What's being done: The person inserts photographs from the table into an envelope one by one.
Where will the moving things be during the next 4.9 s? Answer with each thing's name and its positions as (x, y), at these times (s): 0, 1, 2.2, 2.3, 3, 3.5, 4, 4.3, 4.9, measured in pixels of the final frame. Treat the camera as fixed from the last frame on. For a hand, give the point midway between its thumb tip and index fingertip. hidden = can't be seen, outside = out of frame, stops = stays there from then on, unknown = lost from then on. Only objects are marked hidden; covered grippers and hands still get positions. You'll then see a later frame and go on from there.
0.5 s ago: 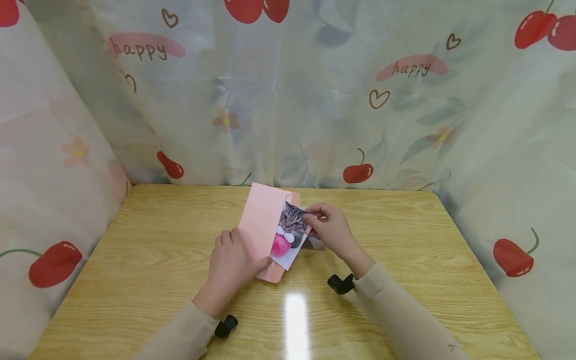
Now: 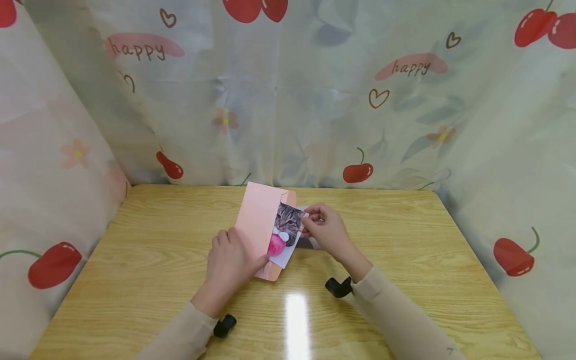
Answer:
photo of gray stones: (309, 243) (309, 243) (309, 243) (309, 243) (309, 243) (309, 243) (305, 225) (306, 225) (316, 230)
right hand: (302, 214) (296, 214) (298, 208) (304, 205) (319, 206) (318, 210) (317, 214) (316, 216) (324, 217)

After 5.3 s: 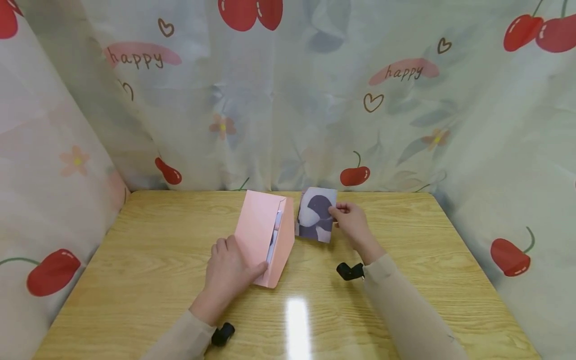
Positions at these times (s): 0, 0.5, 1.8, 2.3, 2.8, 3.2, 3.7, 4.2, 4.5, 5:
photo of gray stones: (317, 214) (319, 195) (300, 201) (294, 205) (290, 213) (286, 222) (281, 231) (278, 235) stops
right hand: (330, 207) (336, 192) (319, 198) (315, 201) (309, 209) (302, 217) (294, 223) (288, 223) (287, 227) (279, 228)

